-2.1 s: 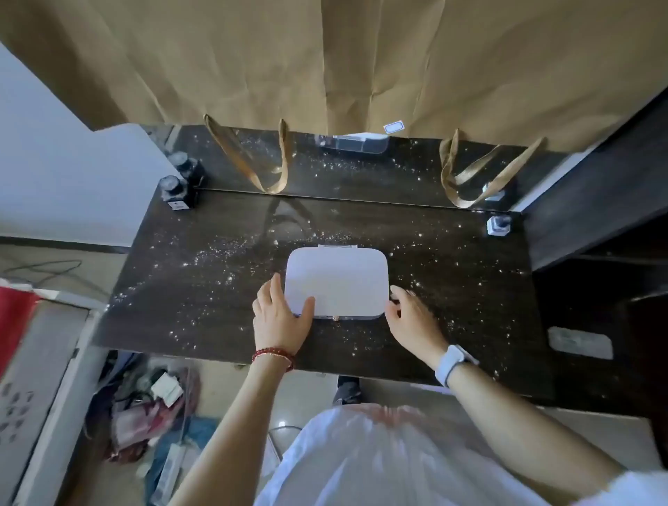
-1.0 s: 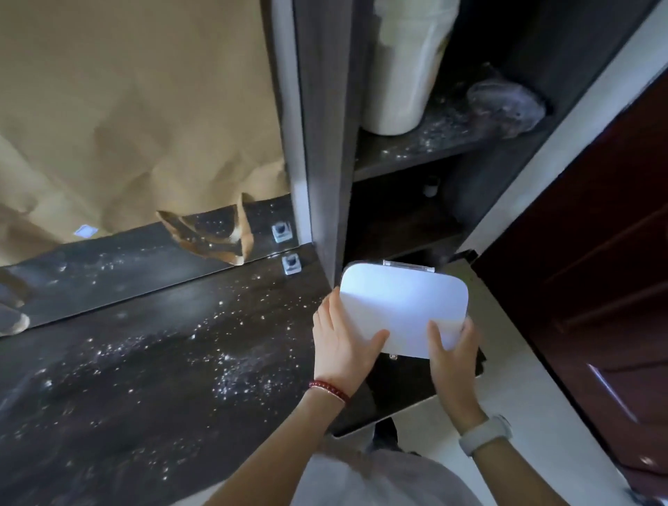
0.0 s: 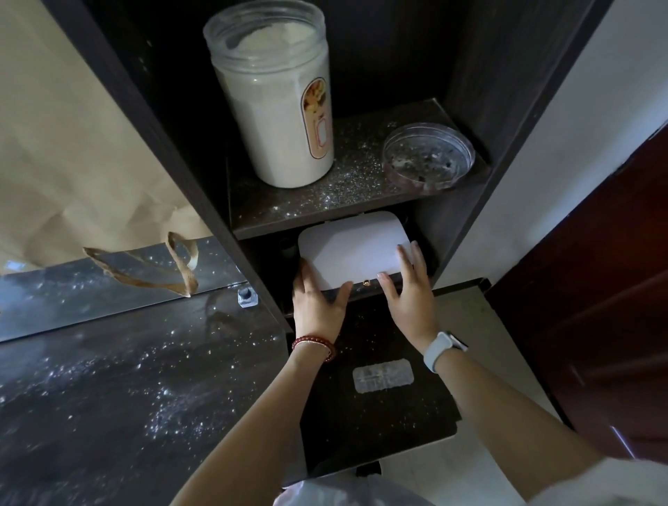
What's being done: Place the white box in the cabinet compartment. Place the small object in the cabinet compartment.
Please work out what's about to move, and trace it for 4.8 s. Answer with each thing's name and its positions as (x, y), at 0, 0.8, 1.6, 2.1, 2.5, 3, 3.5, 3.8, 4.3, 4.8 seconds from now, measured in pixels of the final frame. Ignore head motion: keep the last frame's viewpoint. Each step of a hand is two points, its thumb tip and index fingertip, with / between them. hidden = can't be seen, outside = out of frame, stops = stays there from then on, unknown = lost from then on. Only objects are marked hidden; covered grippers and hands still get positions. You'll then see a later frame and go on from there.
small clear plastic compartment case: (383, 376) (377, 376) (344, 360) (344, 349) (317, 270) (330, 236) stops
small clear bottle with black cap: (247, 296) (247, 296) (247, 296) (249, 304) (253, 341) (257, 338) (326, 283) (344, 257) stops
left hand: (350, 283)/(301, 260) (308, 405)/(288, 367) (261, 325)/(244, 296) (253, 310)/(244, 296) (266, 345)/(250, 331) (269, 342)/(254, 324) (340, 288)/(325, 264) (351, 264)/(338, 246) (325, 333)/(313, 297) outside/(59, 486)
right hand: (379, 273)/(397, 243) (387, 391)/(378, 359) (348, 378)/(355, 347) (344, 369)/(352, 336) (318, 293)/(334, 261) (344, 245)/(327, 229) (383, 266)/(385, 238) (380, 267)/(382, 238) (367, 319)/(362, 292) (147, 448)/(135, 431)

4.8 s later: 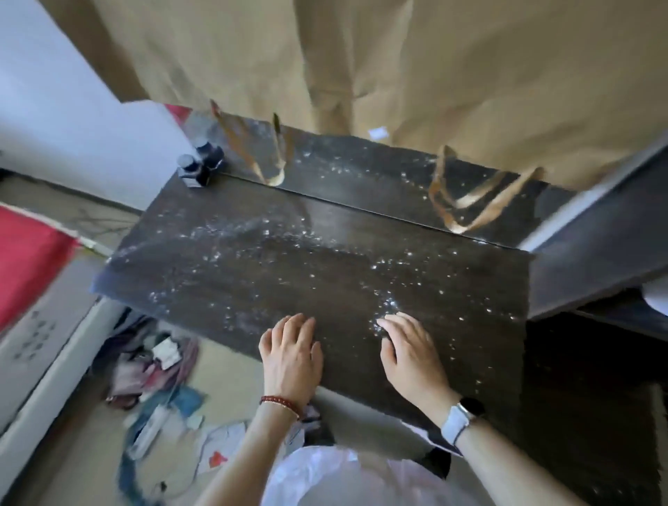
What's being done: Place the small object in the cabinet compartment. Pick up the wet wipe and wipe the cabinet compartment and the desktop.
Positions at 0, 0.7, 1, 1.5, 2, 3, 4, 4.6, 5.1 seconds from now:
dark ink bottle: (192, 171) (192, 171) (189, 172) (203, 202) (416, 300) outside outside stops
left hand: (316, 348)/(313, 328) (175, 237)/(163, 218) (174, 236)/(164, 219) (177, 233)/(166, 221) (345, 282)/(344, 252) (583, 339)/(613, 277) outside unknown
right hand: (388, 345)/(382, 325) (195, 184)/(192, 160) (192, 180)/(188, 158) (194, 211)/(199, 185) (393, 302)/(426, 273) outside outside unknown

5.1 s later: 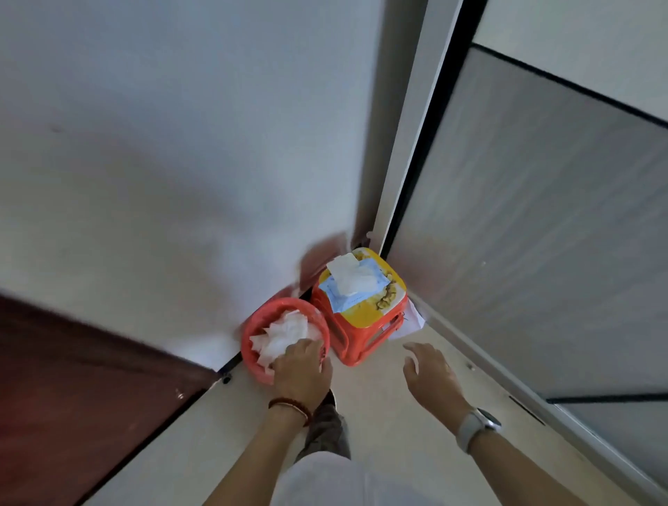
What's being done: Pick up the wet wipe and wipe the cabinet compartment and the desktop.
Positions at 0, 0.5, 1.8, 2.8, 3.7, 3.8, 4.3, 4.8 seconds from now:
white wet wipe: hidden hidden (265, 250) outside hidden hidden hidden hidden
left hand: (326, 353)/(322, 338) (334, 281)/(334, 286) (211, 239)/(230, 258) unknown
right hand: (408, 360)/(406, 344) (379, 284)/(377, 278) (251, 231)/(275, 224) outside unknown

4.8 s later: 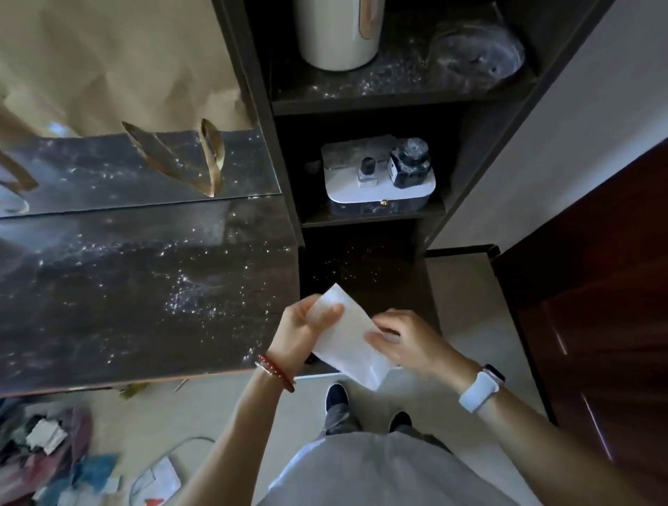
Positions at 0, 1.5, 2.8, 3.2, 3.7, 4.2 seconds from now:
white wet wipe: (350, 337) (396, 348) (394, 237) (386, 234) (391, 232) (393, 229)
left hand: (343, 306)/(340, 314) (361, 349)/(337, 327) (350, 315)/(327, 298) stops
right hand: (363, 332)/(366, 344) (409, 376)/(388, 360) (380, 247)/(391, 230) (375, 245)/(380, 226) (380, 240)/(388, 222) (382, 238)/(389, 219)

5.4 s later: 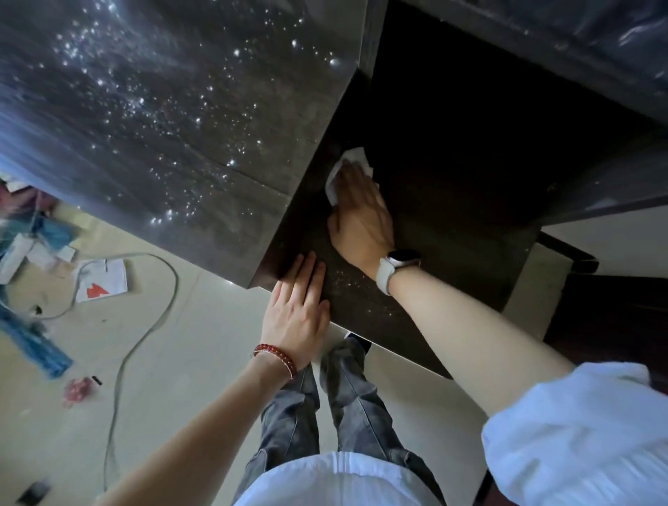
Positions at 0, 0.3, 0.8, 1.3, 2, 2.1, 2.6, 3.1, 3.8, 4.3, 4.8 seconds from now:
white wet wipe: (350, 175) (356, 165) (345, 184) (348, 238) (351, 258) (385, 270) (488, 315) (511, 272) (468, 321) (340, 294) (182, 270)
left hand: (325, 300)/(316, 269) (325, 300)/(316, 267) (316, 314)/(309, 280) (261, 331)/(263, 295) (295, 335)/(302, 289) (298, 335)/(303, 290) (381, 320)/(387, 274) (392, 319)/(384, 275) (383, 320)/(381, 279) (248, 344)/(248, 302) (135, 322)/(132, 274)
right hand: (334, 209)/(338, 168) (344, 193)/(346, 155) (342, 219)/(336, 175) (329, 272)/(331, 231) (325, 282)/(332, 244) (371, 292)/(379, 256) (461, 324)/(487, 296) (496, 292)/(521, 256) (437, 344)/(449, 308) (324, 316)/(318, 277) (203, 297)/(176, 257)

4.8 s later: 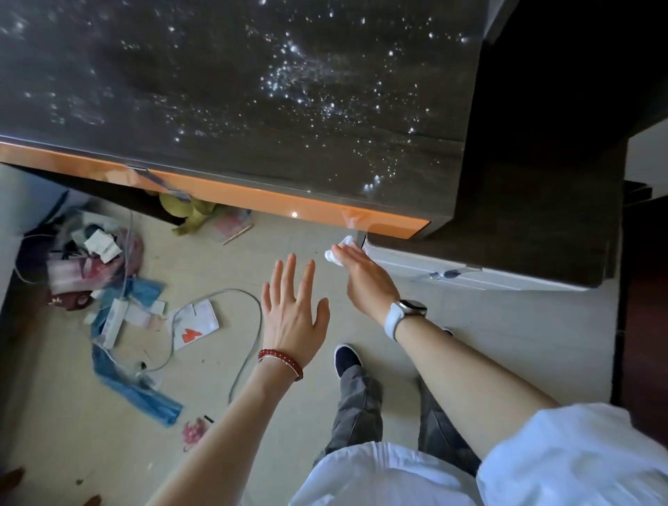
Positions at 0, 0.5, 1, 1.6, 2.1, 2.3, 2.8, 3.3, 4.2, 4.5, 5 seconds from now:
white wet wipe: (340, 251) (393, 157) (418, 53) (342, 83) outside outside outside (463, 4) outside (363, 29) (388, 126)
left hand: (322, 298)/(309, 261) (301, 171)/(285, 124) (291, 157)/(279, 135) (290, 54)/(275, 11) (288, 32)/outside (287, 32)/outside (288, 33)/outside (289, 32)/outside (283, 27)/outside (276, 27)/outside (207, 106)/(211, 70)
right hand: (364, 269)/(332, 243) (407, 192)/(385, 152) (377, 87)/(384, 48) (314, 122)/(308, 85) outside outside outside outside (363, 17)/outside (346, 58)/(340, 33) (355, 152)/(365, 118)

